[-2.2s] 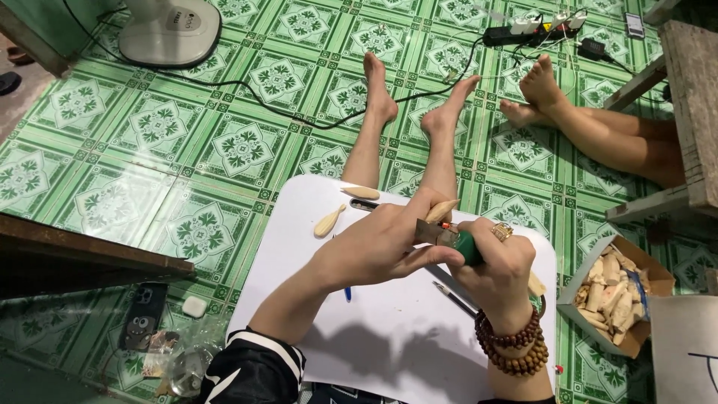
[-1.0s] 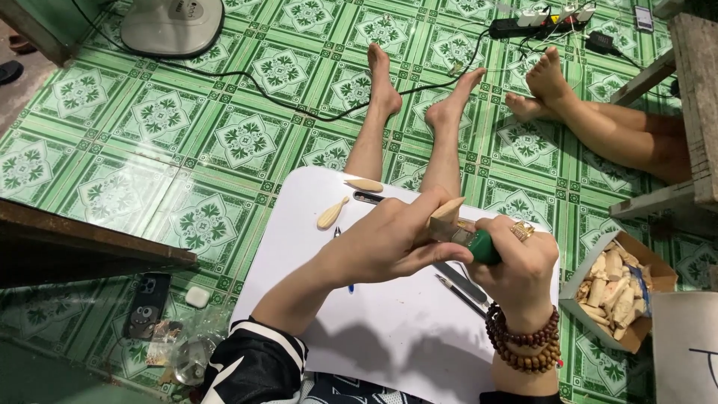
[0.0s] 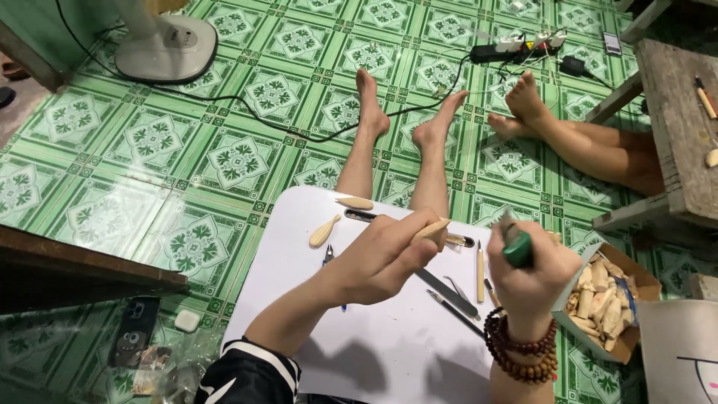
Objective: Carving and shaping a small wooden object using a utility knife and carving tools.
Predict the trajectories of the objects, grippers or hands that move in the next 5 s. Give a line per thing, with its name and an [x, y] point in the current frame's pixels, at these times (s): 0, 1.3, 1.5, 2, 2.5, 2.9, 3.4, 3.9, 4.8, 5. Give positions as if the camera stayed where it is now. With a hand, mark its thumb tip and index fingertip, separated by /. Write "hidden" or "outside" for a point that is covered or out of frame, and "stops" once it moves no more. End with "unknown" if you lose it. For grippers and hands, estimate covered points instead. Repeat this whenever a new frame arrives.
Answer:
green utility knife: [514, 240] [468, 252] [468, 255] [540, 248] [468, 256] [467, 253] [518, 246] [461, 250] stops
small tapered wooden carving: [430, 231] [448, 223] [447, 227] [433, 227] [450, 222] [458, 226] [436, 209] [440, 221] [442, 227] [445, 226]
left hand: [439, 242]/[440, 249] [443, 255]/[463, 208] [444, 258]/[457, 216] [441, 240]/[452, 206] [436, 245]/[463, 205] [449, 250]/[466, 215] [443, 234]/[451, 187] [437, 255]/[458, 194] [453, 269]/[456, 210] [452, 266]/[453, 215]
right hand: [494, 229]/[503, 243] [447, 278]/[471, 224] [450, 274]/[473, 226] [513, 250]/[555, 221] [450, 272]/[471, 230] [453, 271]/[473, 230] [494, 246]/[537, 216] [445, 270]/[462, 222] stops

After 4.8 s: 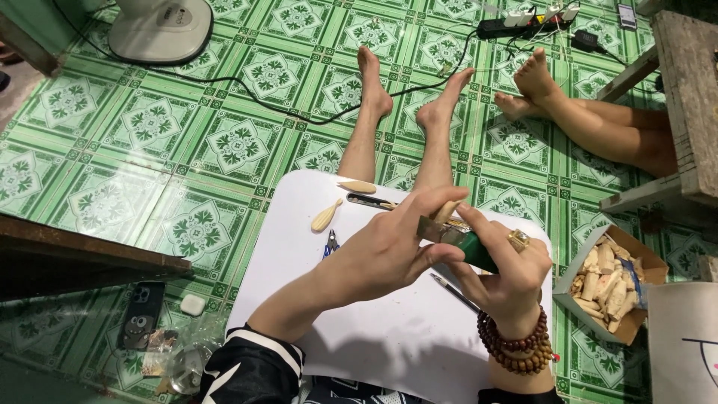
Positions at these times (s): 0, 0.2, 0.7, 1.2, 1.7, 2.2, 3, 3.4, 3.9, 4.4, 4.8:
green utility knife: [462, 239] [463, 239] [465, 234] [468, 232] [471, 227] [506, 230] [479, 226] [505, 236] [482, 242] [470, 245] [470, 247]
small tapered wooden carving: [445, 211] [449, 211] [446, 203] [450, 201] [448, 204] [430, 223] [423, 215] [419, 223] [415, 232] [447, 220] [455, 226]
left hand: [457, 254]/[460, 194] [455, 251]/[457, 199] [456, 243]/[458, 191] [457, 240]/[460, 187] [461, 228]/[452, 212] [450, 227]/[456, 225] [424, 223]/[420, 236] [426, 225]/[419, 257] [421, 216]/[440, 227] [430, 236]/[475, 214] [447, 247]/[458, 223]
right hand: [442, 253]/[466, 209] [443, 253]/[467, 209] [441, 250]/[467, 202] [444, 249]/[466, 202] [448, 228]/[471, 195] [472, 234]/[504, 192] [455, 246]/[479, 199] [475, 244]/[495, 200] [455, 255]/[471, 216] [447, 256]/[463, 230] [456, 266]/[472, 231]

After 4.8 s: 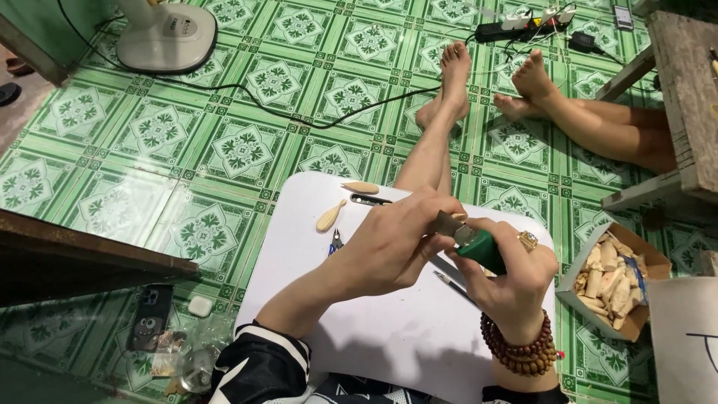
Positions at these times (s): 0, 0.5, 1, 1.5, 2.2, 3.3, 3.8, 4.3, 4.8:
green utility knife: [471, 239] [527, 232] [470, 238] [540, 224] [526, 217] [463, 241] stops
small tapered wooden carving: [455, 218] [437, 213] [447, 216] [426, 203] [440, 199] [452, 214] [452, 220] [452, 223] [451, 216]
left hand: [449, 238]/[458, 215] [436, 216]/[460, 202] [459, 245]/[470, 206] [433, 211]/[451, 173] [445, 216]/[451, 166] [450, 247]/[460, 192] [452, 253]/[462, 211] [453, 258]/[453, 217] [453, 255]/[450, 215]
right hand: [458, 257]/[473, 225] [502, 248]/[514, 220] [456, 258]/[466, 219] [514, 237]/[529, 210] [504, 226]/[527, 197] [459, 261]/[469, 218] [460, 264]/[468, 224] [457, 261]/[467, 222] [455, 256]/[468, 217]

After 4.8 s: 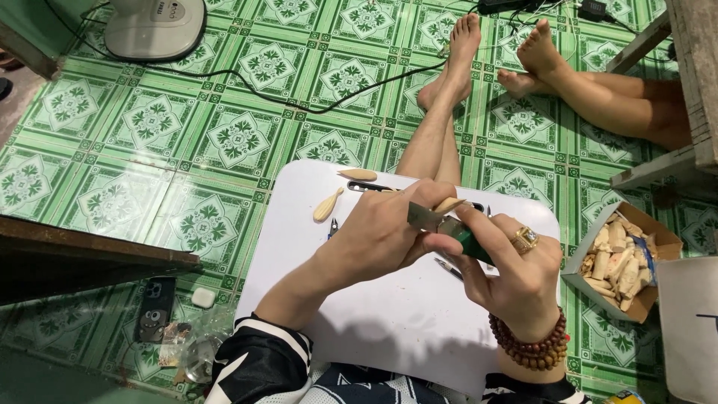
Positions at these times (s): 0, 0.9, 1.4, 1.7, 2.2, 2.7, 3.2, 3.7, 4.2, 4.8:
green utility knife: [459, 232] [466, 222] [514, 223] [514, 220] [471, 229] [525, 199] [509, 250] [513, 247] [505, 238] [501, 229]
small tapered wooden carving: [448, 205] [450, 198] [428, 204] [438, 212] [448, 204] [425, 221] [440, 233] [441, 234] [448, 231] [438, 227]
left hand: [449, 247]/[446, 204] [461, 229]/[453, 195] [441, 219]/[443, 206] [434, 221]/[450, 206] [456, 244]/[462, 190] [449, 226]/[456, 204] [458, 247]/[449, 229] [457, 261]/[457, 224] [450, 246]/[454, 230] [439, 237]/[447, 210]
right hand: [453, 247]/[466, 206] [449, 230]/[463, 202] [496, 235]/[521, 201] [493, 231]/[521, 197] [461, 246]/[472, 200] [507, 211]/[525, 177] [461, 256]/[464, 226] [473, 245]/[479, 232] [469, 240]/[479, 238] [467, 236]/[475, 238]

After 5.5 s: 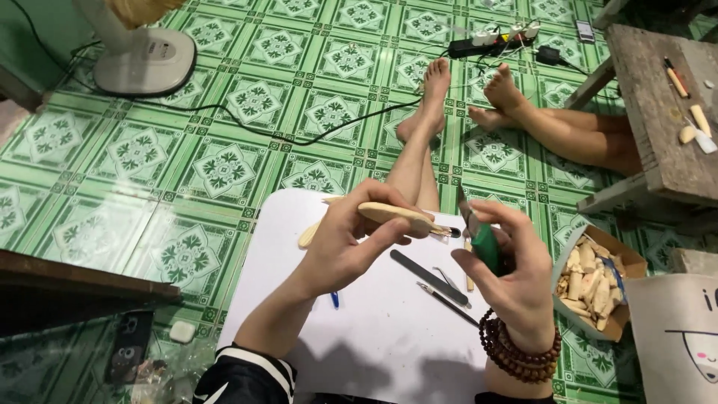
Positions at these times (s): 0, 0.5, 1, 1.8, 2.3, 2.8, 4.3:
green utility knife: [478, 233] [463, 246] [436, 250] [422, 241] [470, 223] [452, 244] [490, 259]
small tapered wooden carving: [396, 218] [376, 212] [397, 221] [400, 213] [399, 237] [388, 216] [402, 219]
left hand: [407, 225]/[405, 211] [394, 215]/[398, 211] [416, 254]/[414, 218] [415, 248]/[422, 188] [424, 262]/[415, 233] [380, 216]/[411, 199] [394, 215]/[393, 210]
right hand: [453, 252]/[474, 207] [447, 266]/[452, 222] [429, 273]/[430, 225] [411, 257]/[425, 219] [458, 235]/[480, 203] [439, 258]/[453, 219] [444, 252]/[455, 233]

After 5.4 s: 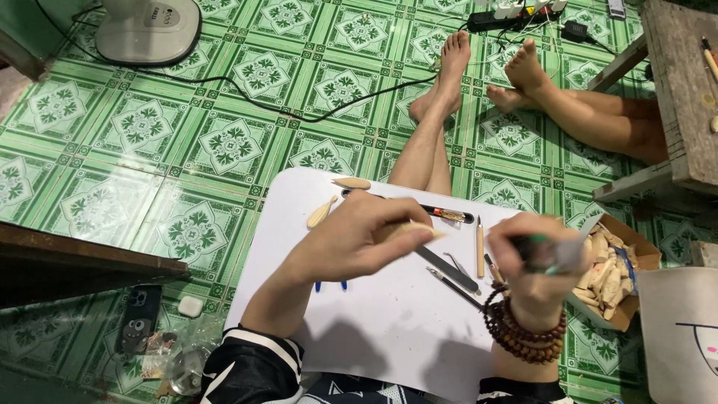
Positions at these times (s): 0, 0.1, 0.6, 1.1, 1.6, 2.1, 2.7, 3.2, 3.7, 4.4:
green utility knife: [544, 252] [545, 228] [452, 234] [458, 230] [493, 222] [473, 220] [454, 229] [447, 235] [457, 226] [463, 236]
small tapered wooden carving: [412, 231] [408, 211] [425, 200] [437, 209] [434, 213] [430, 218] hidden hidden [413, 215] [411, 209]
left hand: [428, 236]/[427, 238] [420, 219]/[415, 218] [431, 238]/[454, 191] [433, 228]/[440, 211] [431, 218]/[450, 221] [436, 224]/[450, 227] [434, 226]/[453, 211] [435, 242]/[447, 210] [447, 222]/[457, 206] [422, 211]/[446, 191]
right hand: [506, 249]/[509, 244] [505, 215]/[506, 214] [434, 252]/[448, 208] [443, 241]/[461, 203] [467, 223]/[495, 193] [455, 228]/[477, 195] [438, 246]/[466, 197] [440, 254]/[458, 202] [440, 231]/[468, 196] [440, 251]/[461, 209]

